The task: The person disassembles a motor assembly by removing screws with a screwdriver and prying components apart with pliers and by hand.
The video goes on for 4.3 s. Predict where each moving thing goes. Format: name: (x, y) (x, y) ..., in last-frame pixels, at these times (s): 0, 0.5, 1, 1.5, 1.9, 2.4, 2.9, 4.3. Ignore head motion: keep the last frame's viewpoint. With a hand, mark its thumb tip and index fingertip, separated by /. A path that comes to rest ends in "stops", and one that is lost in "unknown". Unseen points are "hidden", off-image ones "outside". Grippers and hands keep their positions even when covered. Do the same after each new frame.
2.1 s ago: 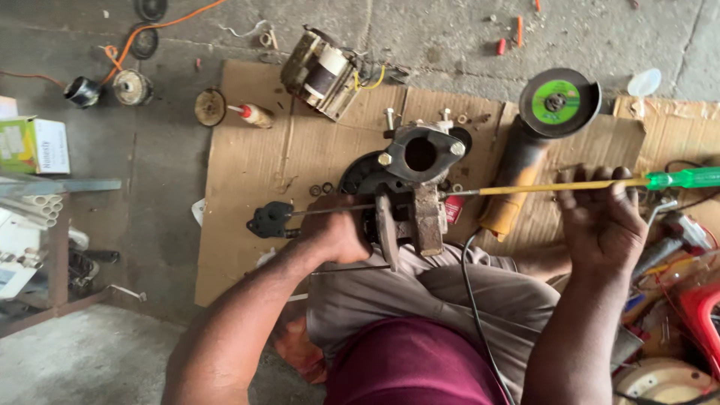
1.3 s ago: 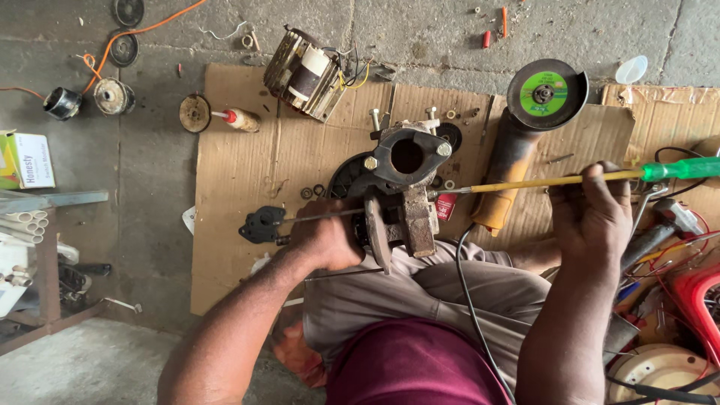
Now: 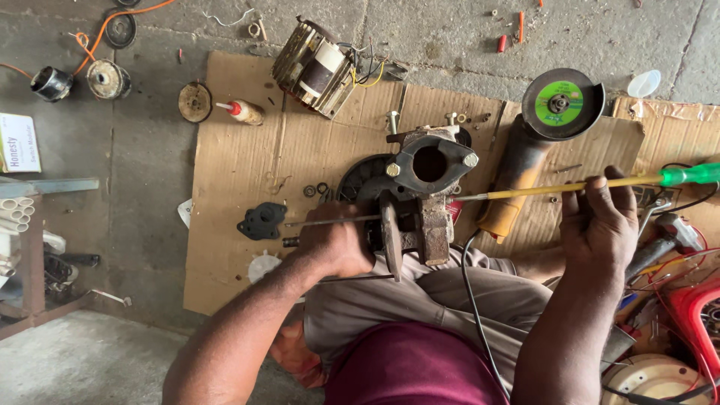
left hand: (370, 253)/(356, 230) (367, 252)/(352, 226) (369, 251)/(359, 223) (370, 251)/(359, 220) (369, 252)/(361, 218) (369, 255)/(359, 215) (370, 254)/(353, 215) (370, 258)/(357, 223)
right hand: (603, 180)/(614, 170) (596, 193)/(613, 176) (598, 179)/(611, 172) (603, 179)/(625, 164) (604, 183)/(623, 166) (615, 193)/(626, 179) stops

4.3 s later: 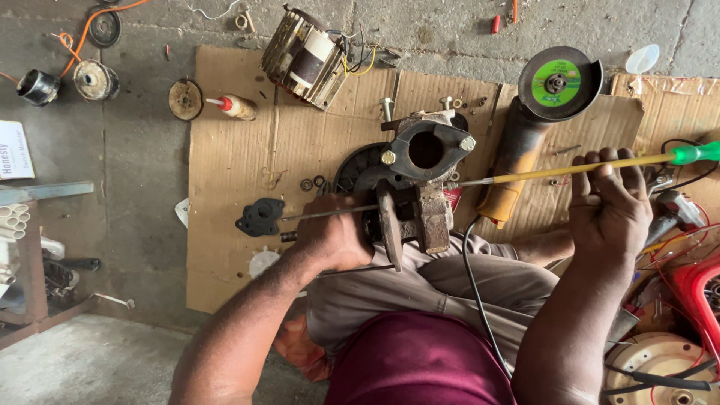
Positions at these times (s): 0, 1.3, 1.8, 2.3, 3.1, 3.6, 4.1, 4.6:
rusty cast-iron pump assembly: (417, 194) (415, 192) (414, 188) (415, 188) (415, 190) (416, 179) (415, 181) (414, 188)
long yellow screwdriver with green handle: (612, 164) (620, 160) (659, 205) (483, 195) (479, 193) (484, 191) (485, 194) (479, 207)
left hand: (367, 249)/(352, 215) (362, 245)/(349, 215) (368, 244)/(352, 212) (363, 253)/(337, 211) (359, 246)/(343, 212) (367, 241)/(349, 194) (355, 236)/(340, 203) (354, 243)/(342, 207)
right hand: (609, 167)/(625, 154) (619, 172)/(640, 156) outside/(719, 166) (459, 175)/(456, 186) (454, 184)/(451, 186) (457, 180)/(456, 182) (460, 180)/(457, 174) (456, 184)/(458, 185)

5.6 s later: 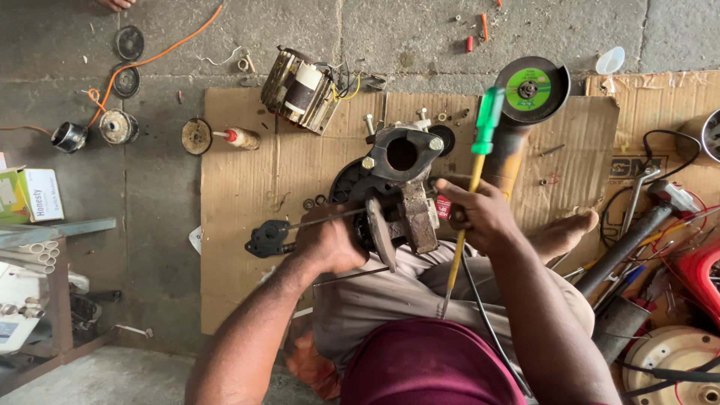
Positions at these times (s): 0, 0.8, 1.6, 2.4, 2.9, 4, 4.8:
rusty cast-iron pump assembly: (403, 195) (397, 206) (404, 189) (399, 189) (397, 184) (404, 168) (405, 184)
long yellow screwdriver with green handle: (470, 197) (570, 203) (690, 201) (629, 201) hidden (683, 244) (683, 244)
small silver wrench: hidden hidden hidden hidden hidden (608, 293) (536, 271)
long metal screw: (440, 183) (560, 171) (565, 160) stops
left hand: (358, 256)/(340, 219) (366, 254)/(359, 219) (348, 248)/(335, 224) (364, 231)/(361, 204) (387, 222)/(376, 189) (379, 236)/(373, 196) (366, 253)/(338, 211)
right hand: (442, 187)/(444, 187) (579, 166)/(573, 174) outside/(716, 226) (706, 214)/(677, 212) unknown

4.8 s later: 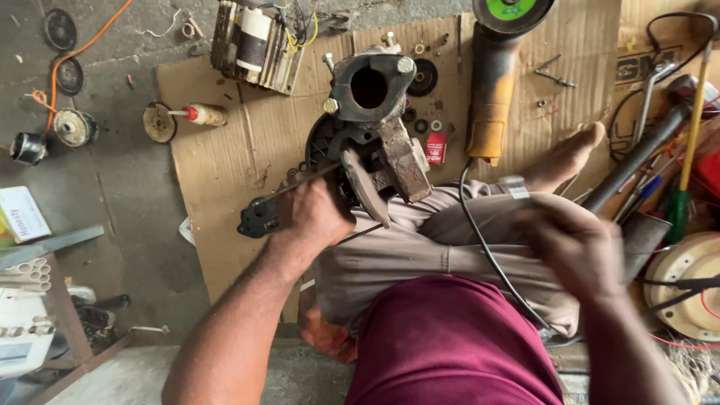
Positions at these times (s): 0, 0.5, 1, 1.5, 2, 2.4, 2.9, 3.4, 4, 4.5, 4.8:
rusty cast-iron pump assembly: (378, 139) (380, 130) (380, 129) (388, 131) (376, 132) (377, 135) (374, 135) (367, 121) (382, 113) (384, 115) (375, 120)
small silver wrench: (526, 207) (445, 212) (429, 212) (428, 214) (427, 217) (429, 212) (425, 189) (454, 209) (445, 205) (443, 198) (427, 194)
left hand: (351, 221)/(314, 183) (332, 188)/(311, 168) (319, 173)/(307, 166) (345, 207)/(315, 168) (328, 219)/(298, 181) (331, 220)/(303, 178) (332, 219)/(309, 180) (326, 168)/(309, 163) (316, 186)/(307, 164) (326, 188)/(312, 157) (327, 201)/(308, 161)
right hand: (542, 220)/(536, 199) (449, 230)/(445, 207) (428, 236)/(426, 207) (428, 224)/(435, 217) (425, 226)/(432, 220) (414, 219)/(424, 213) (408, 184)/(401, 174) (449, 224)/(443, 211) (445, 215)/(442, 188) (439, 202)/(435, 208) (422, 205)/(417, 179)

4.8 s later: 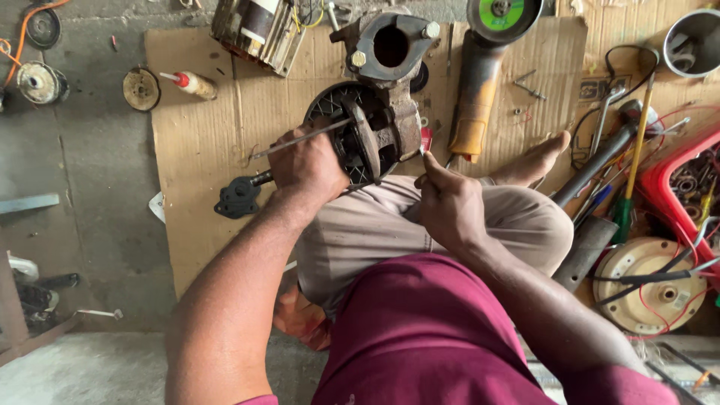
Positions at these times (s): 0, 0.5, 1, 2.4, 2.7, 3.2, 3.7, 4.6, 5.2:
small silver wrench: (432, 169) (416, 161) (427, 128) (439, 154) (445, 147) (449, 146) (452, 148) (459, 165) (448, 164)
left hand: (331, 176)/(317, 135) (332, 180)/(315, 142) (349, 151)/(331, 137) (352, 155)/(329, 135) (351, 156)/(328, 133) (338, 163)/(320, 140) (336, 170)/(315, 154) (339, 176)/(317, 147) (331, 167)/(321, 143)
right hand: (427, 178)/(423, 154) (401, 162)/(400, 153) (404, 130)/(398, 117) (429, 147)/(428, 161) (426, 150)/(426, 150) (430, 149)/(427, 148) (428, 147)/(429, 154) (466, 176)/(462, 162) (449, 171)/(442, 154)

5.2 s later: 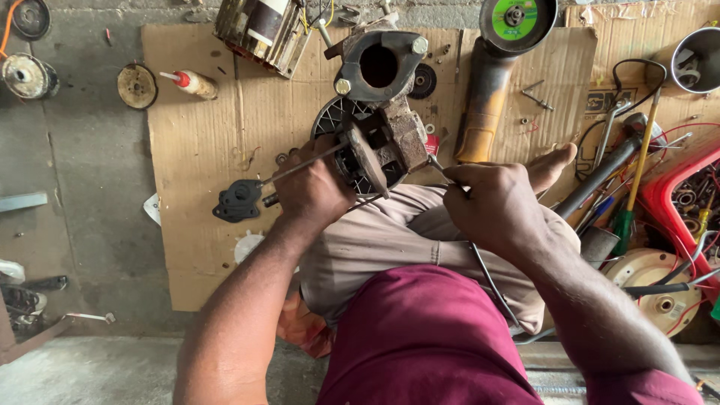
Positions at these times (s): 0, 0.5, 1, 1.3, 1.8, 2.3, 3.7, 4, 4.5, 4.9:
small silver wrench: (452, 179) (445, 176) (437, 173) (437, 177) (429, 177) hidden (476, 165) (454, 157) (448, 148) (449, 153)
left hand: (330, 174)/(320, 149) (348, 175)/(328, 145) (354, 169)/(332, 148) (339, 171)/(329, 145) (345, 164)/(328, 149) (346, 159)/(327, 148) (347, 173)/(327, 147) (340, 177)/(324, 151) stops
right hand: (453, 186)/(446, 168) (448, 189)/(444, 174) (442, 189)/(439, 192) (442, 205)/(439, 174) (429, 182)/(426, 167) (427, 162)/(421, 141) (476, 157)/(476, 143) (435, 153)/(434, 163) (430, 153)/(432, 162) (431, 154)/(436, 173)

